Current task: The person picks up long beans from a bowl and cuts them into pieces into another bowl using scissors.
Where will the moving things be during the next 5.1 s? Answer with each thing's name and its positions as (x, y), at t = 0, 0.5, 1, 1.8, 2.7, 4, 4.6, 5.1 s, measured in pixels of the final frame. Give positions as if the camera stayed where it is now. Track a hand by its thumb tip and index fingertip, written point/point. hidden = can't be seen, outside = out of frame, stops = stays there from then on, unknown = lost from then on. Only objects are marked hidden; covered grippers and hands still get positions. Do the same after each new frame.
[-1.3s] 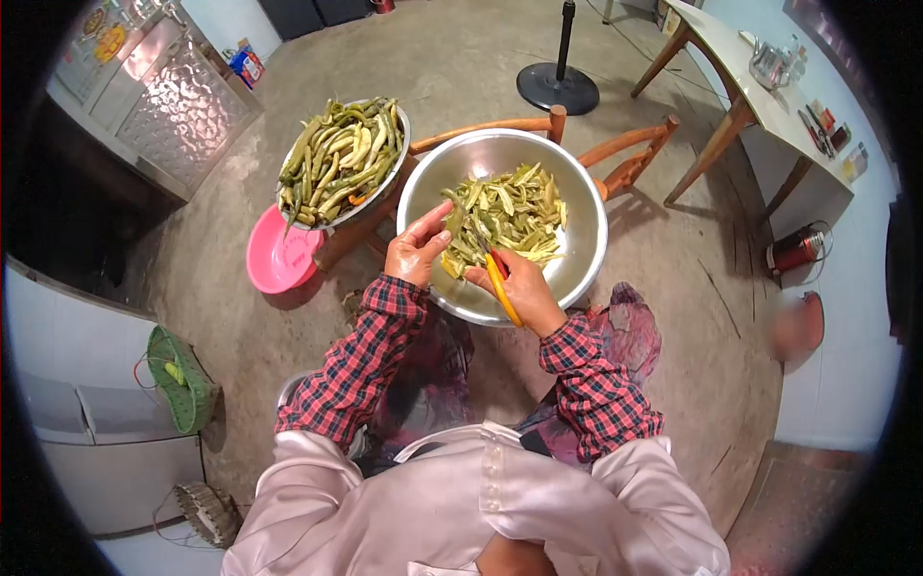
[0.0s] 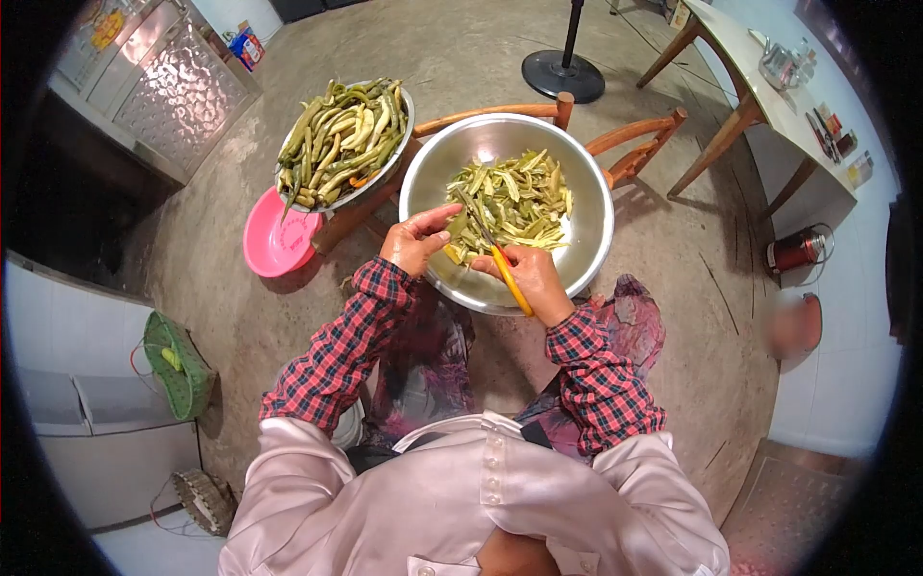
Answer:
scissors with yellow and red handles: (498, 256) (506, 252) (521, 243) (504, 249) (495, 247) (502, 251) (518, 235) (507, 254)
green bean piece: (459, 225) (438, 222) (424, 205) (453, 216) (458, 200) (458, 223) (444, 206) (446, 189)
left hand: (448, 237)/(456, 208) (425, 230)/(440, 209) (419, 219)/(424, 204) (446, 214)/(452, 204) (467, 225)/(454, 207) (455, 238)/(449, 222) (435, 221)/(433, 210) (445, 210)/(440, 197)
right hand: (475, 265)/(494, 267) (486, 260)/(502, 269) (537, 212)/(502, 265) (488, 249)/(500, 273) (468, 272)/(505, 242) (486, 260)/(510, 256) (513, 221)/(497, 259) (482, 261)/(499, 256)

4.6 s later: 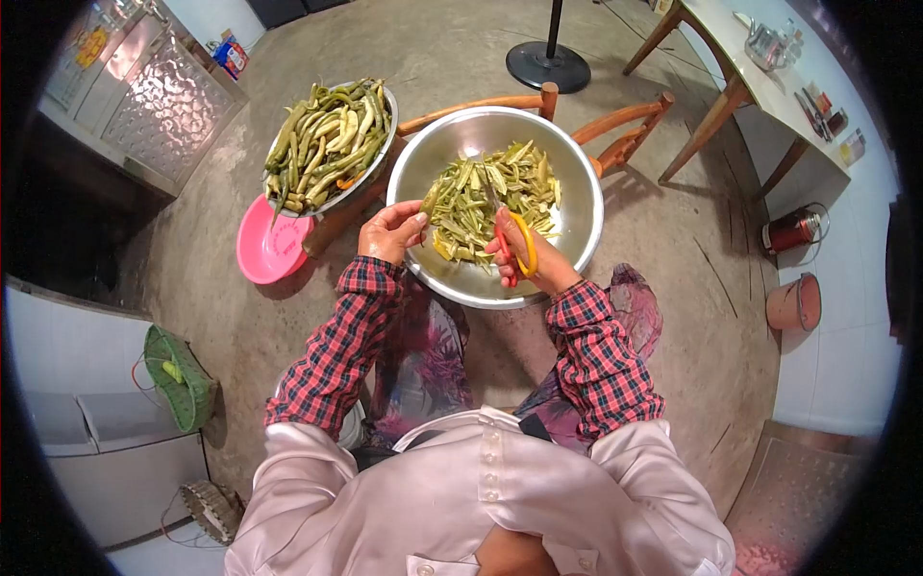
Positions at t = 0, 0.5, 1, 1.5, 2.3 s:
scissors with yellow and red handles: (506, 226) (495, 245) (488, 246) stops
green bean piece: (430, 200) (431, 184) (437, 182) (438, 187) (444, 198)
left hand: (422, 216)/(420, 205) (432, 204)/(426, 192) (441, 202)/(433, 190) (439, 202)/(432, 195) (444, 211)/(440, 202)
right hand: (500, 212)/(487, 252) (470, 253)/(487, 248) (465, 262)/(496, 254) (467, 257)/(481, 260) (467, 254)/(489, 265)

